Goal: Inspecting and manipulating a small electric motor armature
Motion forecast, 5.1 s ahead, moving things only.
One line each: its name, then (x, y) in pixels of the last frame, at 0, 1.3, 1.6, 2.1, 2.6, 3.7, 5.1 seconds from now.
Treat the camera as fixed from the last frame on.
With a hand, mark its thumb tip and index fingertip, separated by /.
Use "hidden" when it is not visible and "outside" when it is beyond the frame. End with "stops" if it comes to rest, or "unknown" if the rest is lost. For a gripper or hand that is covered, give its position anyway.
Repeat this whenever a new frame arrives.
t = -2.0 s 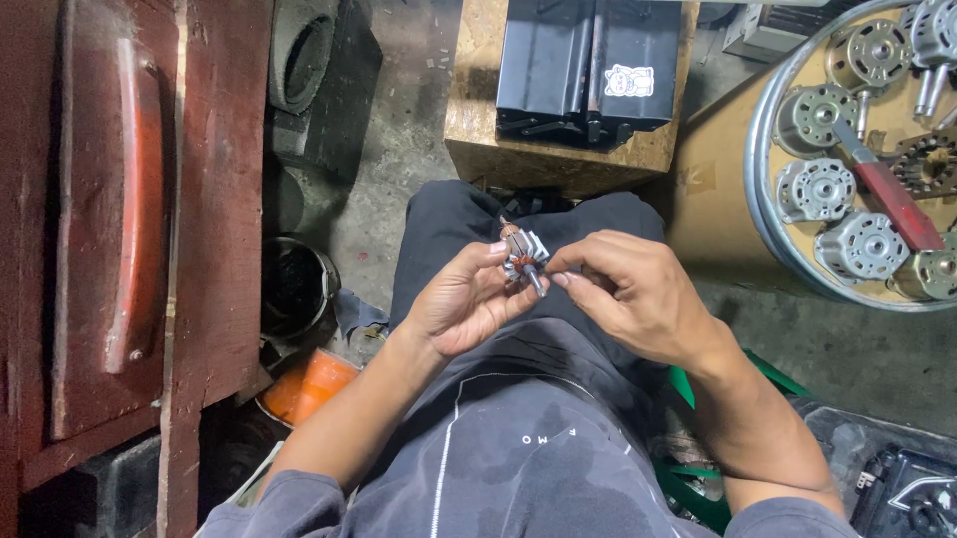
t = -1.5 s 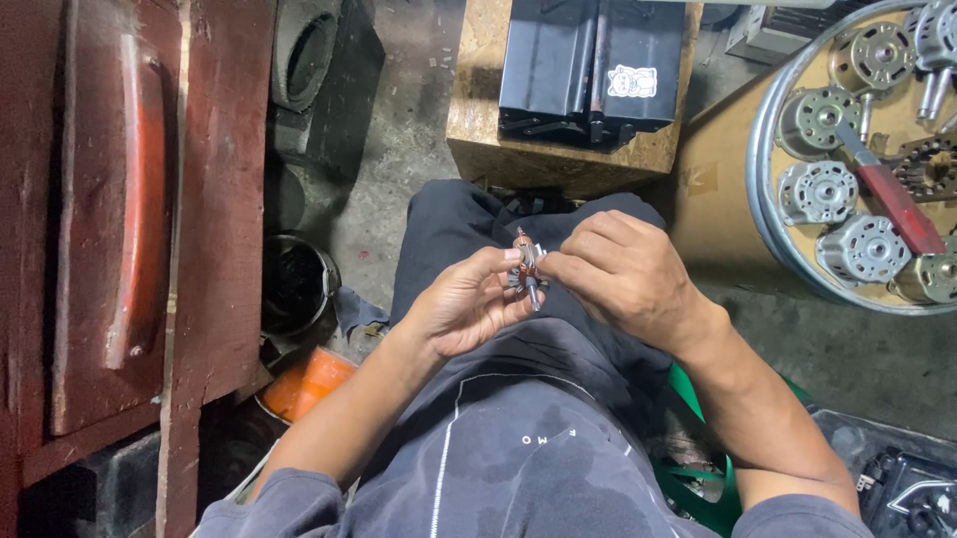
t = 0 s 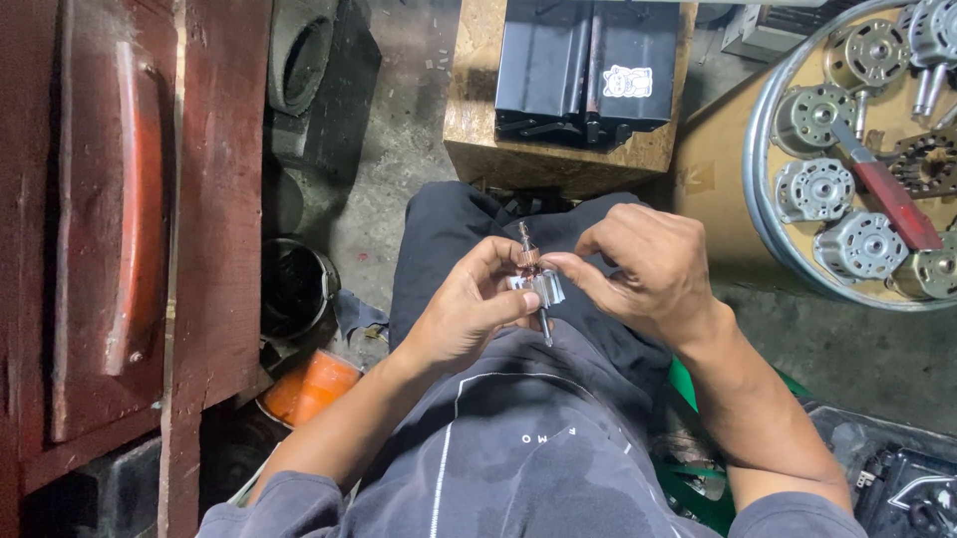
small copper-wound motor armature: (535, 285) (536, 296) (535, 295) (533, 297) (532, 297) (508, 258) (522, 246)
left hand: (545, 299)/(535, 262) (527, 320)/(535, 276) (525, 318)/(533, 275) (525, 318)/(534, 279) (523, 317)/(532, 283) (487, 274)/(514, 229) (496, 261)/(533, 237)
right hand: (553, 248)/(585, 257) (574, 266)/(605, 271) (574, 259)/(603, 268) (569, 257)/(601, 266) (570, 256)/(601, 266) (567, 275)/(565, 272) (568, 273)/(560, 262)

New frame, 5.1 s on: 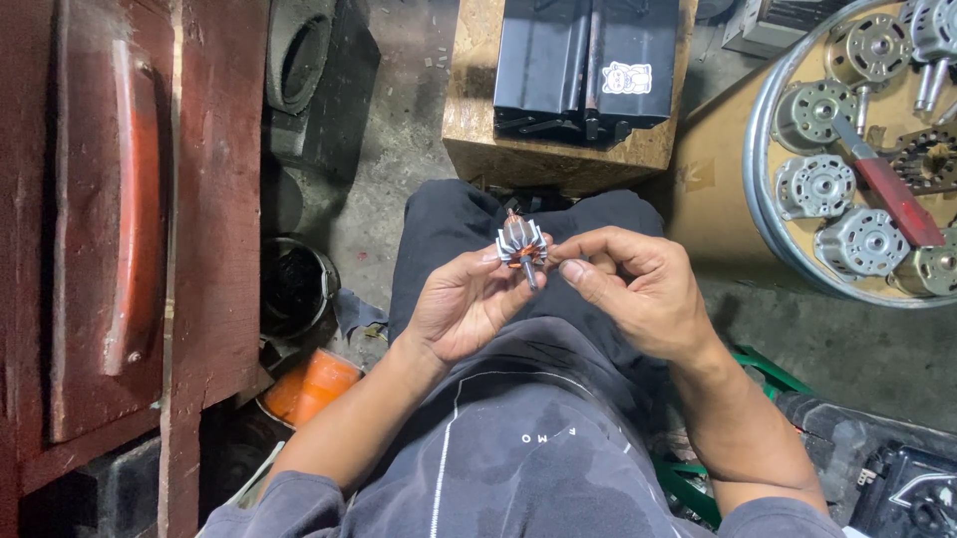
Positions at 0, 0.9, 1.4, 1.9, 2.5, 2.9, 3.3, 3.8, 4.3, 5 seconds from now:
small copper-wound motor armature: (520, 244) (523, 244) (524, 261) (525, 267) (534, 267) (521, 282) (520, 307) (528, 320) (535, 332) (523, 318)
left hand: (495, 259)/(532, 234) (496, 250)/(531, 240) (506, 242)/(532, 254) (517, 246)/(523, 258) (536, 266)/(537, 243) (533, 289)/(532, 245) (528, 331)/(525, 276) (521, 347)/(531, 291) (520, 354)/(543, 308) (502, 330)/(528, 273)
right hand: (567, 271)/(559, 260) (560, 276)/(551, 262) (552, 263)/(537, 261) (547, 245)/(546, 245) (567, 255)/(562, 254) (558, 275)/(579, 275) (546, 282)/(555, 279) (555, 310)/(582, 317) (571, 311)/(593, 322) (563, 317)/(562, 316)

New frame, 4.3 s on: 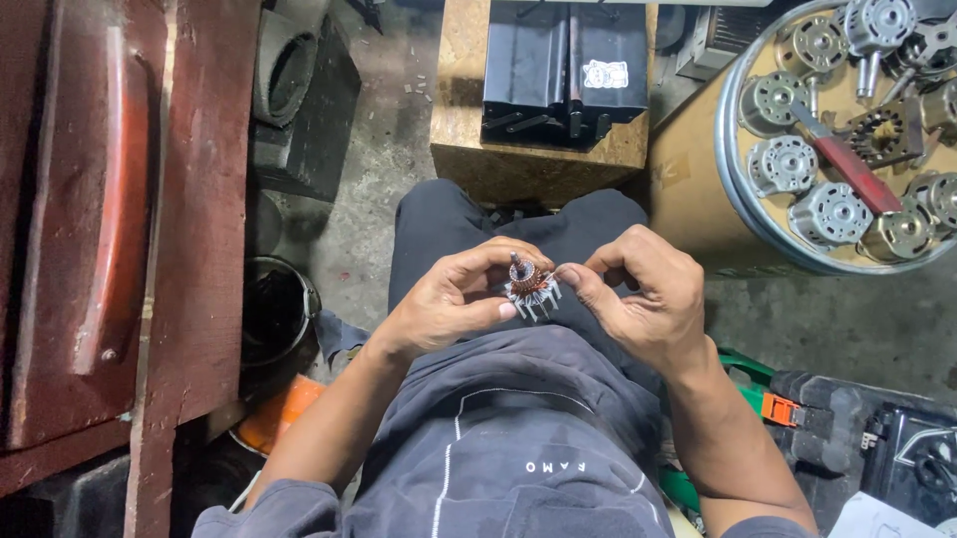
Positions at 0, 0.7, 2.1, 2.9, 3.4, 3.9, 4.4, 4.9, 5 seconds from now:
small copper-wound motor armature: (531, 288) (519, 279) (507, 254) (520, 263) (525, 276) (530, 282) (531, 285) (531, 298) (531, 299)
left hand: (517, 310)/(537, 266) (500, 287)/(521, 239) (485, 262)/(514, 226) (497, 256)/(521, 245) (517, 262)/(524, 269) (530, 279)/(529, 269) (534, 310)/(534, 261) (522, 324)/(535, 277) (523, 328)/(537, 279)
right hand: (564, 267)/(583, 278) (557, 272)/(556, 273) (567, 301)/(552, 295) (560, 284)/(548, 283) (554, 261)/(545, 262) (555, 248)/(553, 252) (556, 257)/(572, 258) (572, 268)/(633, 288) (571, 267)/(627, 292)

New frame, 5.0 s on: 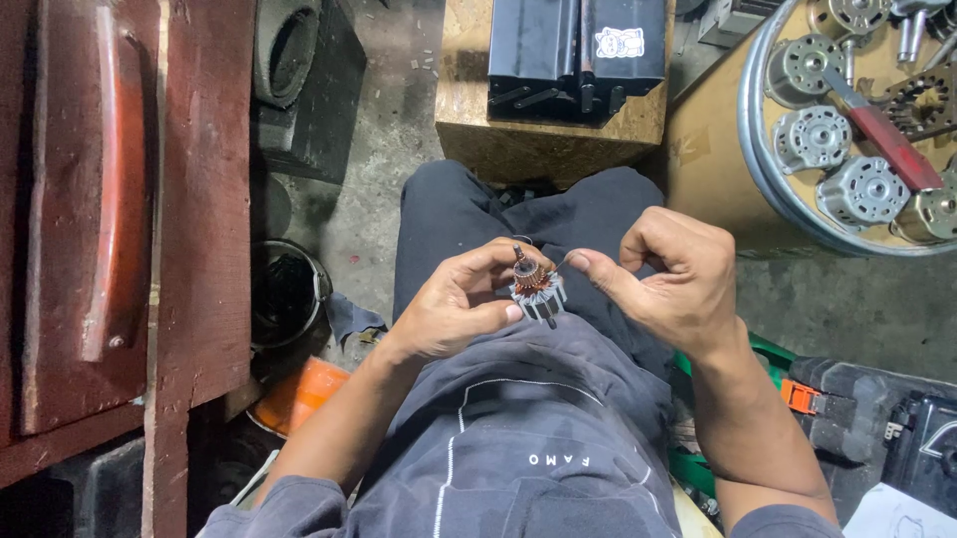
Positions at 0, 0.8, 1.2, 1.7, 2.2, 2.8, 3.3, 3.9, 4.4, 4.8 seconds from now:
small copper-wound motor armature: (535, 288) (519, 282) (523, 289) (518, 289) (508, 254) (516, 242) (518, 251) (527, 266) stops
left hand: (528, 318)/(541, 267) (502, 301)/(519, 250) (505, 311)/(528, 261) (502, 316)/(524, 266) (484, 262)/(514, 225) (489, 254)/(524, 233) (494, 246)/(516, 240) (521, 262)/(523, 259) (533, 273)/(531, 255) (532, 289)/(534, 244)
right hand: (577, 254)/(636, 278) (572, 256)/(618, 295) (577, 252)/(624, 291) (570, 269)/(615, 307) (564, 273)/(603, 311) (560, 271)/(586, 301) (547, 265)/(580, 287) (553, 253)/(564, 254) (553, 247)/(565, 247) (555, 243)/(579, 247)

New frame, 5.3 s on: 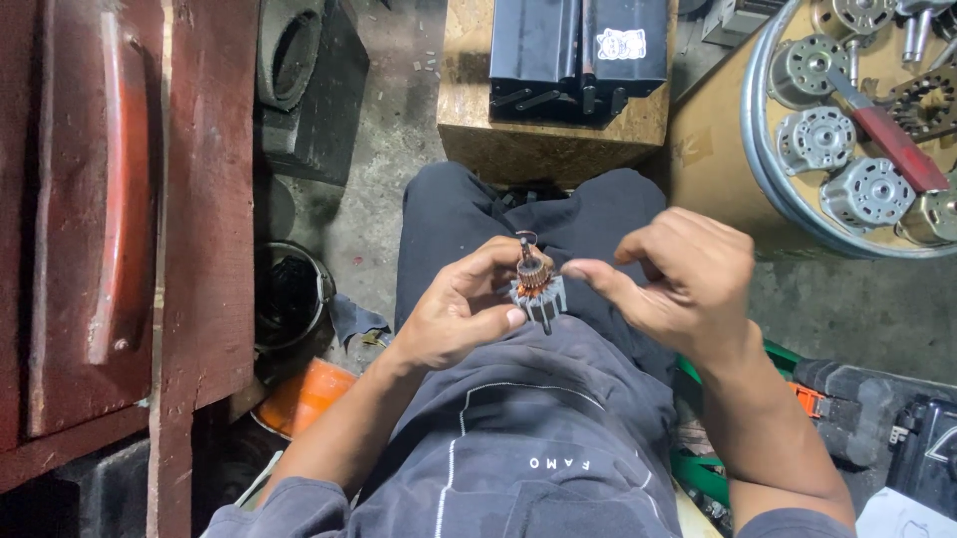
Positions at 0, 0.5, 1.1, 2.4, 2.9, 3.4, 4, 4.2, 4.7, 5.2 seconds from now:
small copper-wound motor armature: (537, 288) (527, 303) (513, 295) (496, 252) (501, 244) (505, 255) (515, 268) (516, 269) (517, 273) (525, 266)
left hand: (526, 319)/(540, 262) (505, 329)/(529, 281) (507, 323)/(521, 275) (477, 267)/(504, 219) (478, 255)/(509, 218) (486, 251)/(505, 239) (514, 264)/(513, 252) (513, 267)/(514, 254) (523, 279)/(519, 252) (525, 291)/(527, 235)
right hand: (576, 257)/(621, 265) (574, 272)/(630, 289) (558, 268)/(599, 288) (542, 302)/(559, 319) (543, 309)/(558, 321) (548, 296)/(557, 296) (543, 256)/(547, 248) (541, 247)/(549, 246) (542, 243)/(545, 248) (550, 231)/(573, 234)

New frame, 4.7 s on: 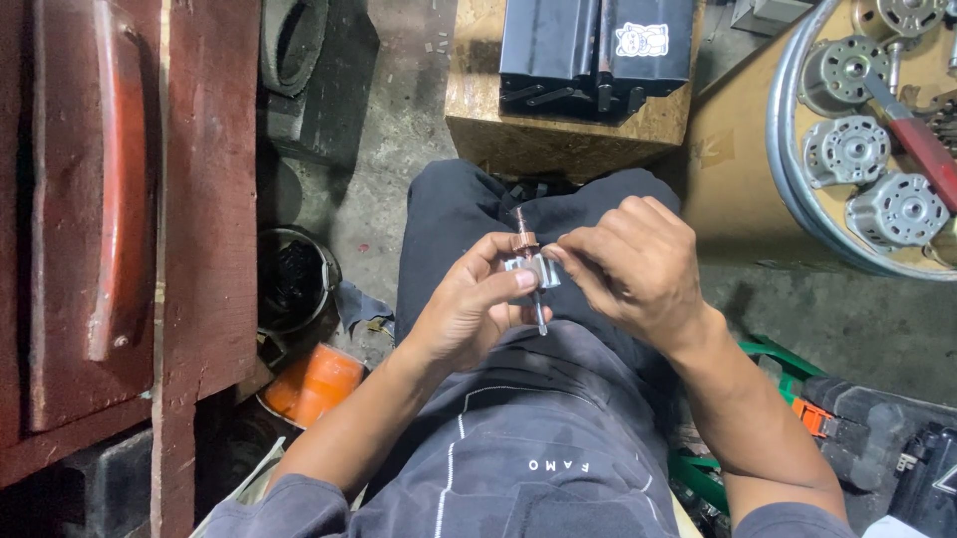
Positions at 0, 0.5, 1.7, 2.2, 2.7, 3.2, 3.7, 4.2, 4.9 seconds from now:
small copper-wound motor armature: (531, 269) (540, 262) (532, 242) (518, 229) (515, 203) (520, 200) (525, 197) (525, 199) (519, 193)
left hand: (537, 275)/(533, 245) (539, 288)/(542, 229) (522, 272)/(540, 224) (508, 258)/(522, 203) (493, 223)/(518, 168) (496, 214)/(528, 166) (499, 216)/(533, 168) (501, 219)/(536, 174) (496, 208)/(527, 157)
right hand: (559, 239)/(562, 244) (569, 228)/(593, 231) (577, 201)/(618, 210) (577, 220)/(576, 215) (574, 227)/(558, 223) (573, 236)/(563, 232) (580, 229)/(568, 227) (583, 228)/(571, 229) (588, 226)/(564, 219)

